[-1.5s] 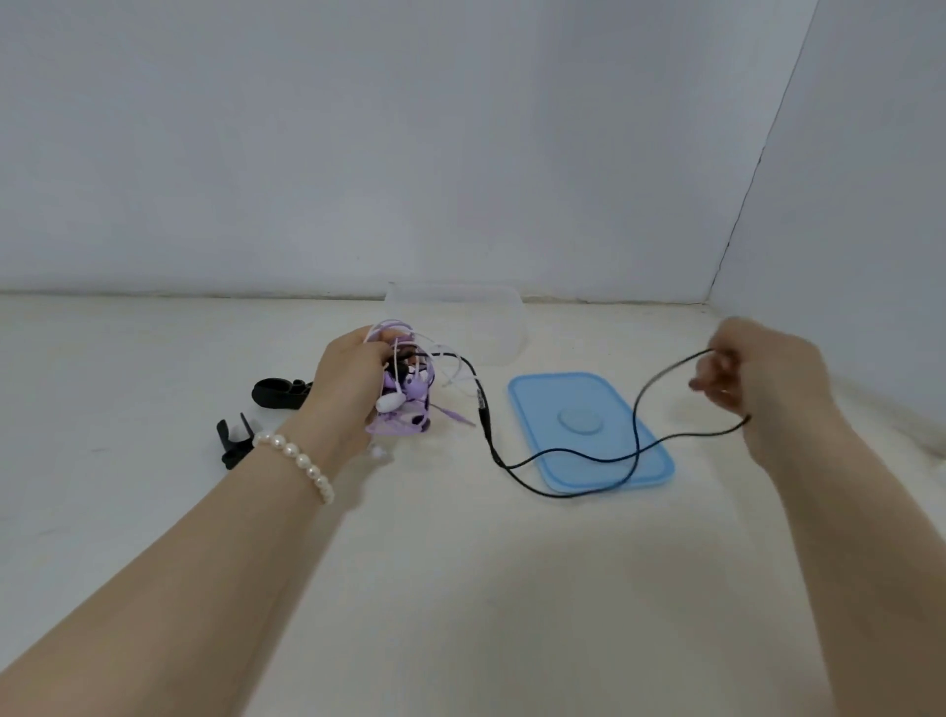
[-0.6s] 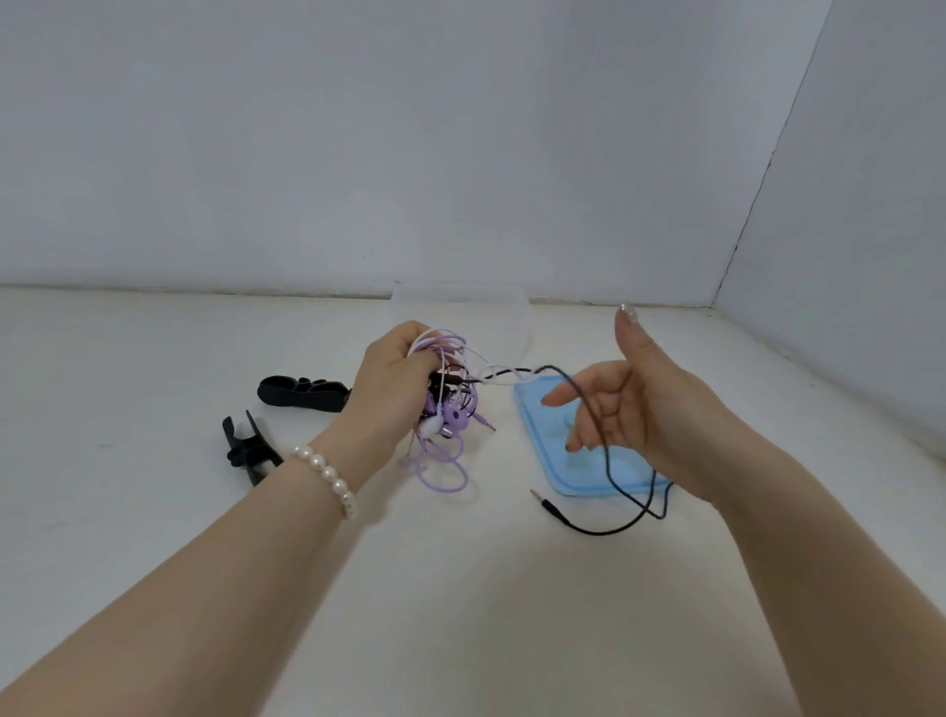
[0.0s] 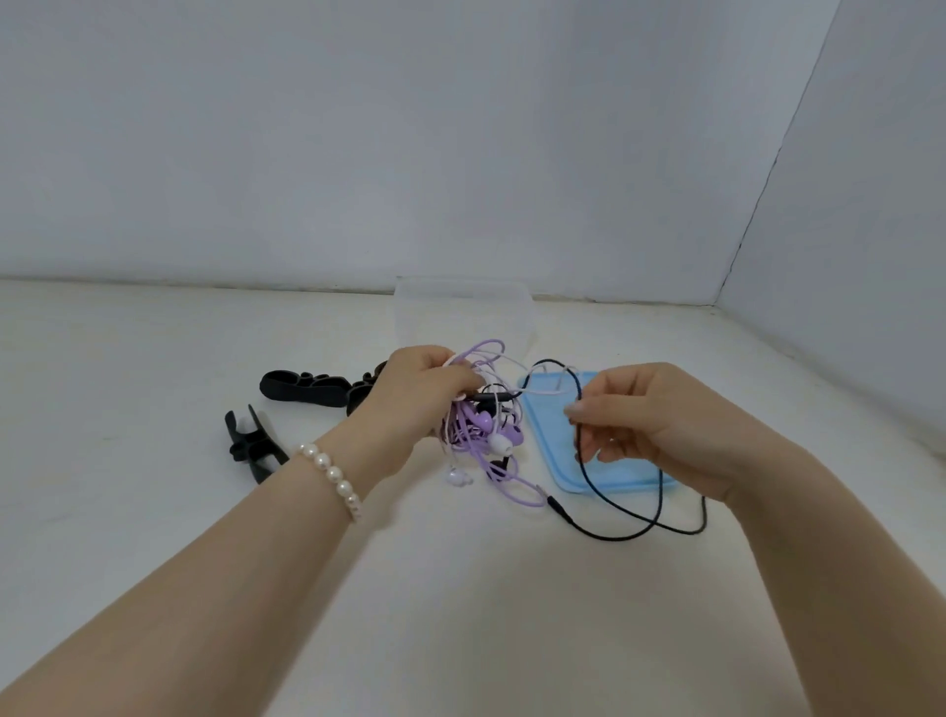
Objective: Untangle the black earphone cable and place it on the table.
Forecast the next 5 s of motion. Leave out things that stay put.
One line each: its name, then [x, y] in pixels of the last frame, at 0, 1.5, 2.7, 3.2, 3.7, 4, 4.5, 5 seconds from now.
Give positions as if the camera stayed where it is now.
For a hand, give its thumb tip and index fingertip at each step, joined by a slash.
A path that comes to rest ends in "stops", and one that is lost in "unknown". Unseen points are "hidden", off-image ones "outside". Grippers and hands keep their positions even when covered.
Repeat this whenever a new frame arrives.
tangled bundle of black, purple and white earphones: [485, 420] [515, 449] [571, 385] [563, 378] [522, 407] [508, 417] [541, 425] [608, 409]
left hand: [475, 383]/[475, 382] [497, 406]/[523, 399] [474, 336]/[493, 369] [467, 328]/[477, 371] [443, 300]/[461, 385] [403, 282]/[480, 383] [431, 297]/[531, 431] [448, 324]/[490, 395]
right hand: [556, 412]/[575, 428] [647, 355]/[622, 348] [670, 338]/[670, 322] [684, 308]/[665, 345] [688, 305]/[657, 312] [623, 334]/[610, 348] [557, 393]/[534, 378] [609, 398]/[607, 398]

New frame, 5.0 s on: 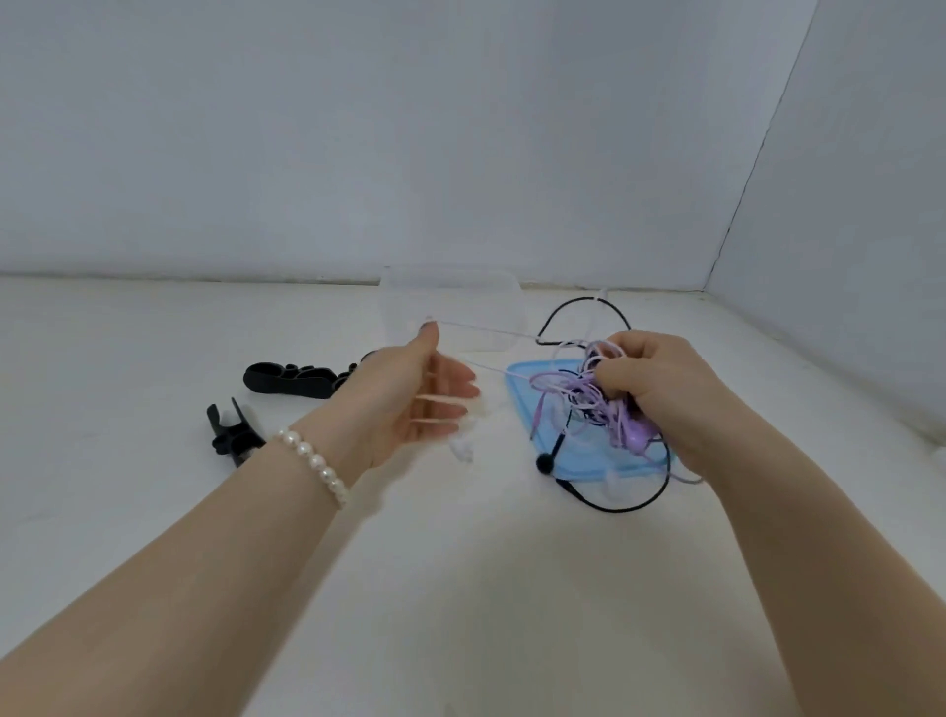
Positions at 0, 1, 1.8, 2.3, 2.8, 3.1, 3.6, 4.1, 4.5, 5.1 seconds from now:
tangled bundle of black, purple and white earphones: [594, 395] [558, 423] [546, 382] [525, 386] [556, 371] [585, 354] [570, 373] [609, 399] [662, 399] [671, 452]
left hand: [432, 312]/[476, 383] [503, 344]/[502, 377] [449, 313]/[457, 330] [413, 300]/[429, 316] [422, 307]/[434, 306] [415, 308]/[411, 306] [406, 317]/[414, 319] [428, 310]/[437, 337] [401, 286]/[391, 312] [496, 316]/[476, 330]
right hand: [595, 384]/[592, 383] [575, 443]/[540, 397] [613, 310]/[611, 328] [575, 380]/[589, 388] [624, 306]/[638, 345] [634, 331]/[647, 338] [637, 326]/[651, 360] [678, 339]/[740, 364] [684, 285]/[664, 309] [648, 335]/[593, 272]

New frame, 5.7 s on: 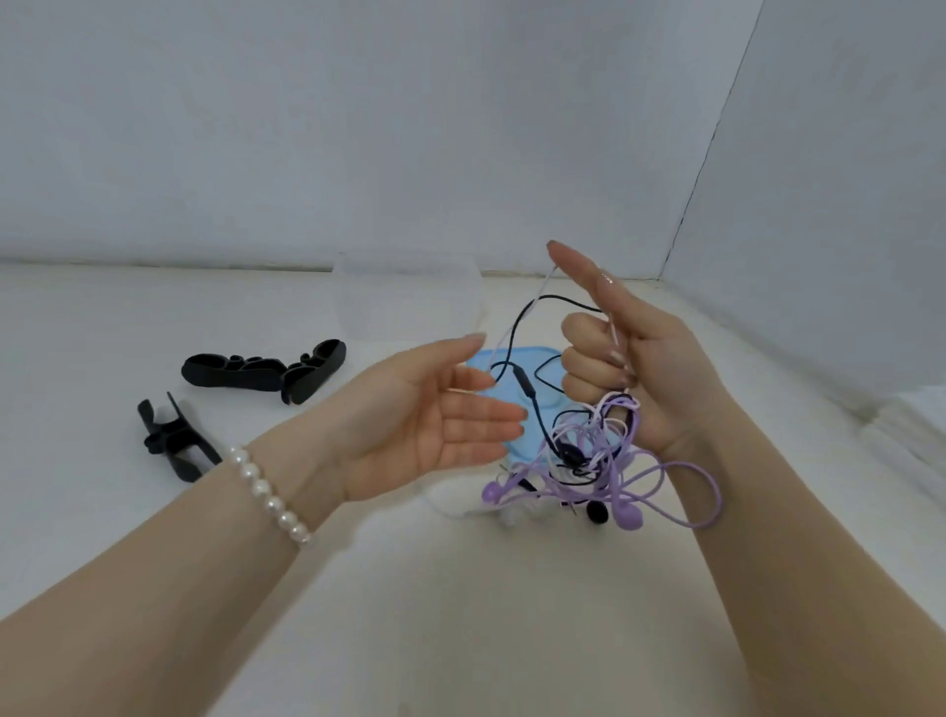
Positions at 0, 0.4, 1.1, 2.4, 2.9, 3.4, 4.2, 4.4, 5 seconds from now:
tangled bundle of black, purple and white earphones: [588, 448] [524, 400] [523, 380] [544, 406] [506, 417] [506, 415] [568, 405] [576, 401] [516, 429]
left hand: [496, 347]/[502, 389] [419, 337]/[461, 327] [371, 339]/[405, 334] [336, 296]/[403, 292] [382, 361]/[433, 355] [380, 296]/[360, 250] [145, 211]/[144, 229] [182, 262]/[192, 277] [470, 356]/[459, 390]
right hand: [589, 281]/[542, 249] [618, 284]/[590, 245] [714, 273]/[695, 260] [641, 331]/[647, 351] [471, 379]/[470, 347] [486, 342]/[492, 372] [587, 362]/[582, 376] [598, 338]/[594, 354] [482, 373]/[476, 377]

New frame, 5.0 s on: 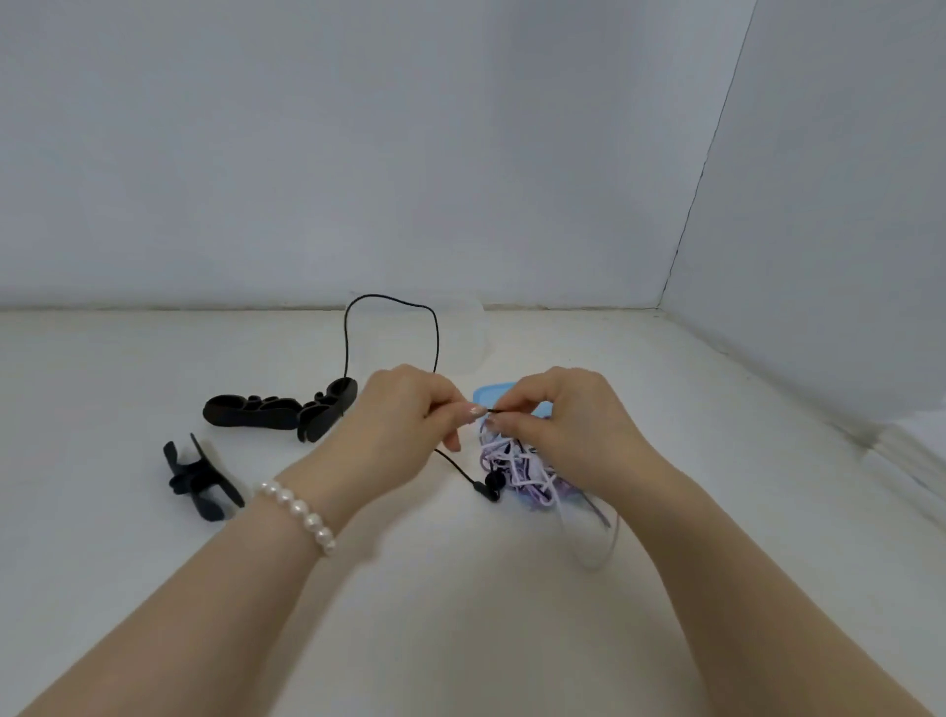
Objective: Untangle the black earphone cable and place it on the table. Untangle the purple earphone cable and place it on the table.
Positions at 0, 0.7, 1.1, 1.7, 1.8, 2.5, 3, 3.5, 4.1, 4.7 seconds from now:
tangled bundle of black, purple and white earphones: [522, 464] [530, 438] [563, 424] [534, 423] [519, 422] [490, 413] [484, 398] [487, 409] [486, 400] [482, 379]
left hand: [477, 395]/[467, 427] [321, 370]/[286, 310] [498, 420]/[508, 423] [452, 382]/[444, 380] [490, 368]/[485, 374] [468, 413]/[457, 419] [451, 394]/[436, 417] [457, 392]/[459, 413] [456, 386]/[461, 399] [468, 385]/[460, 376]
right hand: [489, 411]/[483, 415] [510, 486]/[501, 409] [549, 422]/[536, 386] [556, 366]/[543, 388] [536, 372]/[526, 395] [616, 344]/[629, 348] [664, 317]/[642, 303] [585, 331]/[597, 352] [520, 413]/[537, 422] [491, 408]/[501, 414]

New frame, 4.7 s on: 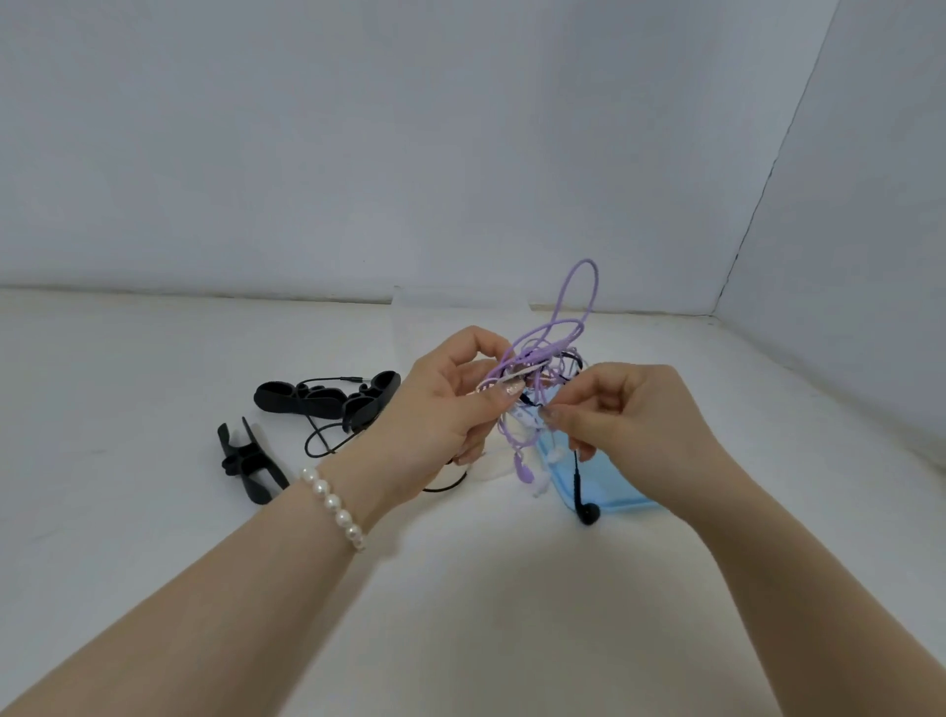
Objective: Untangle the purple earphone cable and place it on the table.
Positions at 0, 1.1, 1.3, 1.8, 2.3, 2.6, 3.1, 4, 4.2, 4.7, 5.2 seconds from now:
tangled bundle of black, purple and white earphones: [535, 378] [565, 394] [561, 389] [551, 408] [567, 407] [583, 407] [536, 403] [525, 420] [520, 419] [520, 419] [501, 419]
left hand: [520, 384]/[514, 374] [542, 409]/[573, 405] [519, 407]/[562, 400] [509, 408]/[567, 405] [516, 404]/[561, 412] [523, 396]/[568, 402] [519, 394]/[510, 385] [519, 395]/[553, 415] [512, 382]/[541, 403] [519, 389]/[529, 412] [510, 403]/[509, 414]
right hand: [542, 410]/[553, 417] [570, 381]/[559, 376] [577, 384]/[551, 362] [544, 387]/[550, 383] [599, 359]/[594, 375] [629, 359]/[666, 373] [696, 303]/[675, 284] [532, 404]/[536, 386] [533, 411]/[544, 409] [553, 427]/[556, 396] [521, 403]/[530, 413]

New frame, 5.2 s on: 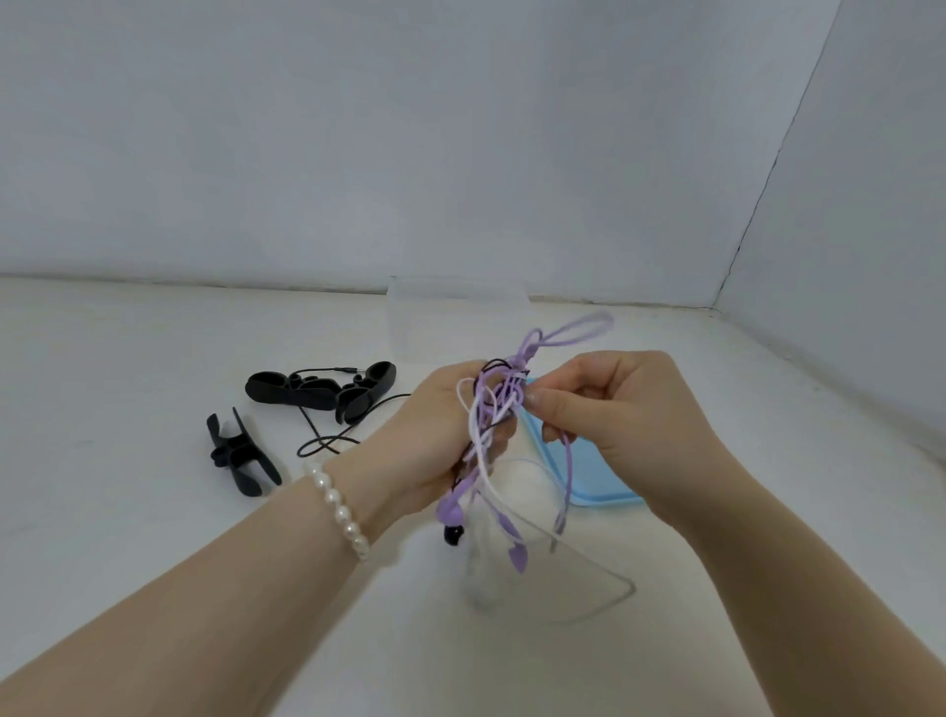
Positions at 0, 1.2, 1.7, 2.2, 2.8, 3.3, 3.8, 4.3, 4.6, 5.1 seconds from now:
tangled bundle of black, purple and white earphones: [497, 411] [496, 380] [497, 379] [490, 374] [495, 380] [504, 374] [535, 399] [531, 407] [525, 404] [515, 402]
left hand: [506, 395]/[505, 406] [488, 330]/[469, 350] [485, 328]/[465, 351] [461, 316]/[454, 341] [465, 325]/[457, 345] [481, 333]/[475, 350] [535, 392]/[523, 388] [527, 379]/[527, 398] [537, 405]/[529, 394] [530, 387]/[546, 379]
right hand: [517, 394]/[526, 405] [606, 372]/[609, 335] [514, 412]/[519, 421] [550, 396]/[532, 402] [542, 389]/[557, 422] [544, 368]/[530, 406] [568, 369]/[569, 393] [554, 428]/[574, 440] [567, 401]/[581, 410] [557, 429]/[562, 425]

